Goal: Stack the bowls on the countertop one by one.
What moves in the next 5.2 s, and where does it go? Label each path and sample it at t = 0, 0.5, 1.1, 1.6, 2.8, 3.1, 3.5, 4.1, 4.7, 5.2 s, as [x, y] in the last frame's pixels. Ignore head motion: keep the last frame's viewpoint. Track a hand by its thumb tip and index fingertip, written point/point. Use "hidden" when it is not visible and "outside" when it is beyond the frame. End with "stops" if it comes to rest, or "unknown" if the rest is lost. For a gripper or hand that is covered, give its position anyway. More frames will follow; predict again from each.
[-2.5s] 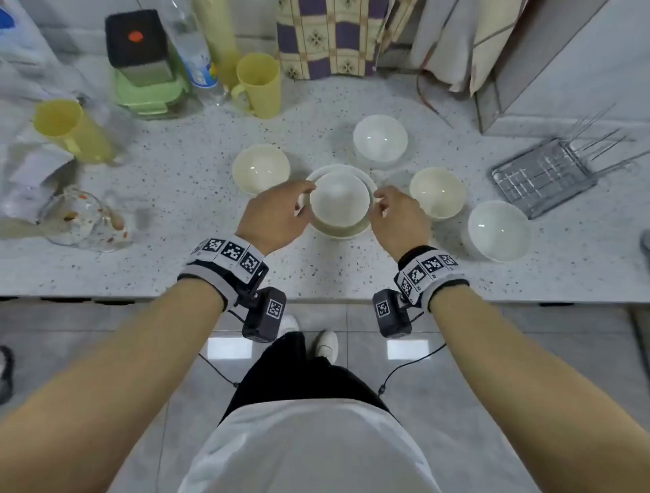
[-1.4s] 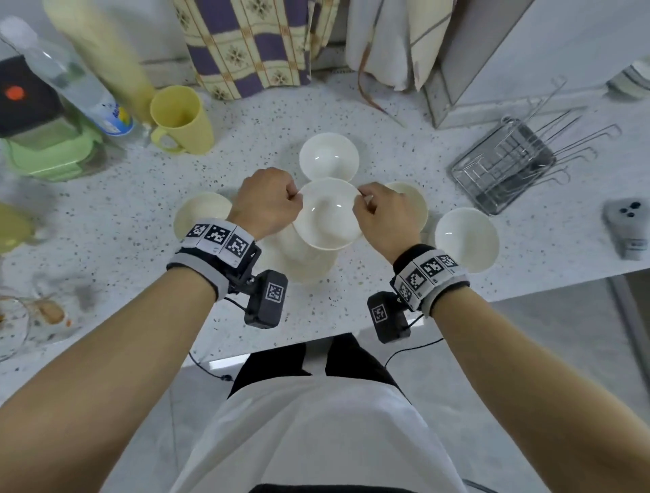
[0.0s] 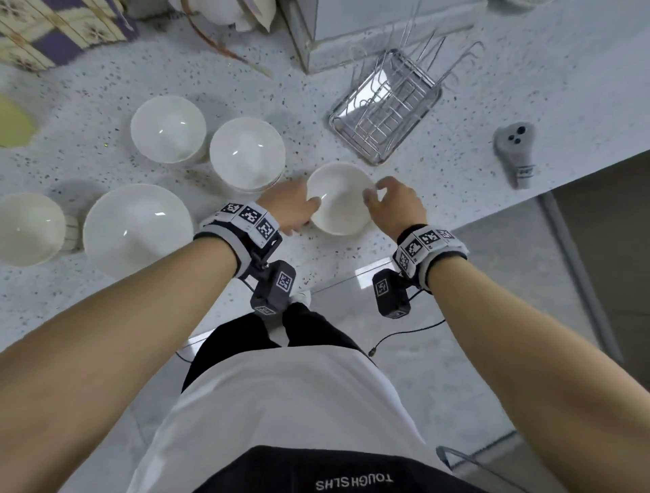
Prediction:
white bowl: [248, 153] [248, 153] [248, 153] [248, 153] [248, 153] [252, 160] [171, 171] [135, 245] [140, 263] [145, 261]
white bowl: [169, 129] [169, 129] [169, 129] [169, 129] [177, 56] [252, 90] [174, 109] [125, 212] [122, 229] [116, 232]
medium white bowl: [340, 198] [287, 156] [132, 232] [139, 229] [154, 263] stops
left hand: [317, 200]/[306, 197] [245, 159]/[234, 172] [93, 247]/[93, 239] [101, 240]/[89, 217] [165, 149]/[170, 151] [216, 156]/[207, 136] [132, 163]/[126, 142] [92, 241]/[89, 221] [63, 235]/[78, 215] [59, 235]/[74, 216]
right hand: [368, 190]/[376, 186] [333, 156]/[339, 175] [169, 217]/[178, 180] [171, 217]/[183, 199] [222, 78]/[226, 87] [293, 109]/[289, 117] [225, 119]/[235, 132] [164, 200]/[176, 207] [163, 209]/[173, 219] [147, 210]/[157, 193]

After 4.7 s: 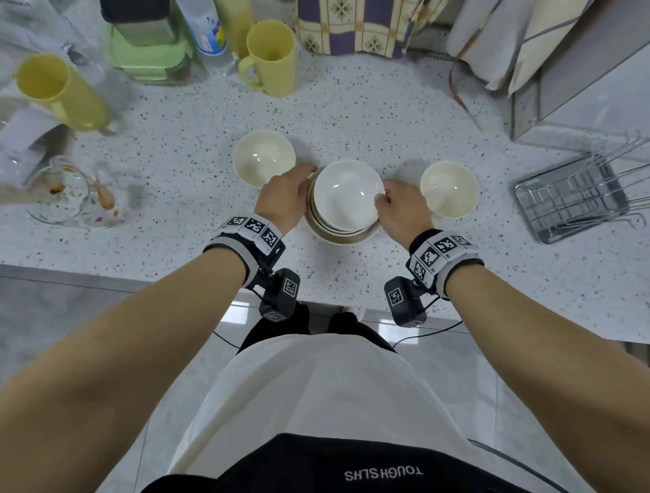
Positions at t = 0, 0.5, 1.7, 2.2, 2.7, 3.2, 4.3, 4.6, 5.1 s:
small cream bowl: [264, 159] [264, 159] [465, 158] [449, 182] [455, 160] [359, 166] [355, 181] stops
small cream bowl: [449, 189] [449, 189] [449, 189] [449, 189] [452, 199] [358, 207] [350, 218] stops
left hand: [304, 178]/[314, 168] [305, 178]/[314, 168] [436, 163]/[428, 155] [430, 177]/[418, 167] [423, 154]/[411, 161] [316, 165]/[308, 180] [323, 177]/[311, 187] [328, 197]/[325, 176] [343, 230]/[324, 170]
right hand: [381, 195]/[381, 206] [370, 190]/[377, 180] [486, 179]/[486, 168] [477, 191]/[474, 188] [493, 174]/[477, 174] [391, 179]/[389, 187] [385, 192]/[380, 189] [385, 191]/[379, 190] [383, 196]/[376, 196]

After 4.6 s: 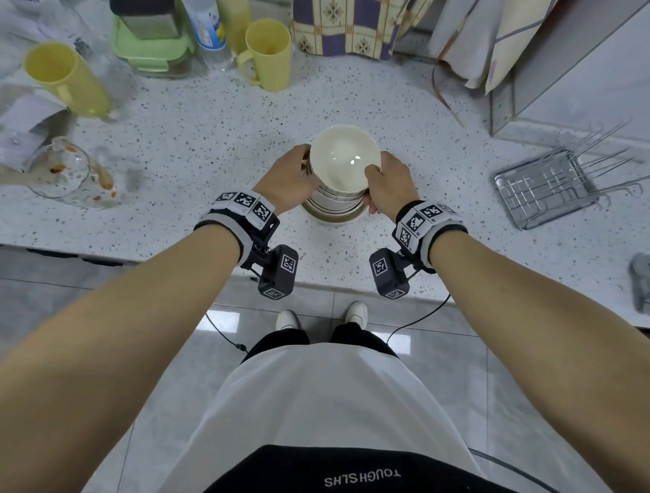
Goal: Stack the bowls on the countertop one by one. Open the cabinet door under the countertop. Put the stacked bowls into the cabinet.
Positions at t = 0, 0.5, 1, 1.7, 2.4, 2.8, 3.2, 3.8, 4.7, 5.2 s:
white bowl: [334, 206] [334, 206] [334, 206] [334, 206] hidden hidden hidden hidden [325, 208] [330, 233]
white bowl: [336, 200] [336, 200] [336, 200] [336, 200] hidden hidden hidden hidden [326, 203] [331, 230]
medium white bowl: [334, 211] [334, 211] [334, 211] [334, 211] hidden hidden hidden hidden [326, 212] [335, 239]
large white bowl: [334, 218] [334, 218] [334, 218] [334, 218] hidden hidden hidden hidden [323, 222] [331, 248]
small cream bowl: [345, 159] [343, 161] [344, 161] [344, 161] hidden hidden hidden hidden [342, 164] [345, 191]
small cream bowl: [340, 194] [339, 196] [339, 198] [338, 193] hidden hidden hidden hidden [331, 196] [335, 225]
gray cabinet door: hidden hidden hidden [409, 318] [321, 293] [323, 311] [355, 356] [389, 371] [390, 384] [390, 384]
left hand: [319, 173]/[317, 156] [333, 207]/[316, 151] [332, 208]/[312, 150] [246, 258]/[242, 222] [193, 293]/[204, 261] [199, 300]/[201, 263] [205, 310]/[200, 270] [224, 379]/[242, 353] [318, 216]/[306, 168] [335, 237]/[325, 191]
right hand: [372, 169]/[367, 170] [371, 173]/[364, 175] [370, 171]/[367, 172] [355, 237]/[347, 249] [249, 283]/[249, 286] [240, 316]/[247, 336] [292, 410]/[288, 418] [347, 450]/[354, 443] [368, 183]/[358, 175] [371, 196]/[358, 195]

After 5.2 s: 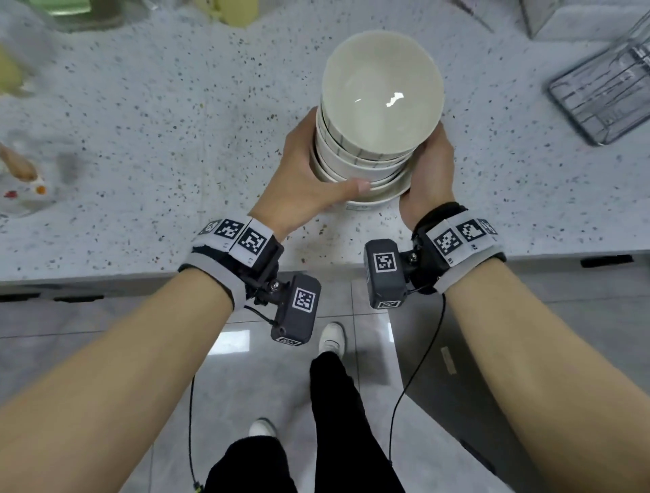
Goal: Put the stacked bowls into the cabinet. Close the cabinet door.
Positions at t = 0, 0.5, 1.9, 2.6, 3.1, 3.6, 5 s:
white bowl: [364, 177] [366, 403] [335, 247] [326, 270] hidden hidden hidden
white bowl: [367, 169] [373, 399] [336, 242] [327, 266] hidden hidden hidden
medium white bowl: [370, 188] [378, 398] [339, 248] [325, 274] hidden hidden hidden
large white bowl: [368, 200] [379, 407] [336, 255] [330, 265] [330, 265] [330, 265] hidden
small cream bowl: [383, 94] [411, 357] [342, 218] [328, 271] [328, 271] hidden hidden
small cream bowl: [372, 161] [382, 398] [338, 236] [328, 271] [328, 271] hidden hidden
gray cabinet door: [462, 371] [462, 371] [462, 371] [462, 371] [462, 371] [455, 379] [402, 287]
left hand: [370, 183]/[345, 113] [370, 394]/[346, 288] [336, 253]/[327, 223] [328, 318]/[316, 282] [265, 365]/[264, 309] [210, 342]/[204, 280] [187, 335]/[211, 270]
right hand: [413, 113]/[393, 115] [457, 329]/[432, 310] [364, 217]/[354, 212] [376, 299]/[377, 285] [473, 416]/[497, 383] [506, 450]/[519, 443] [332, 287]/[327, 284]

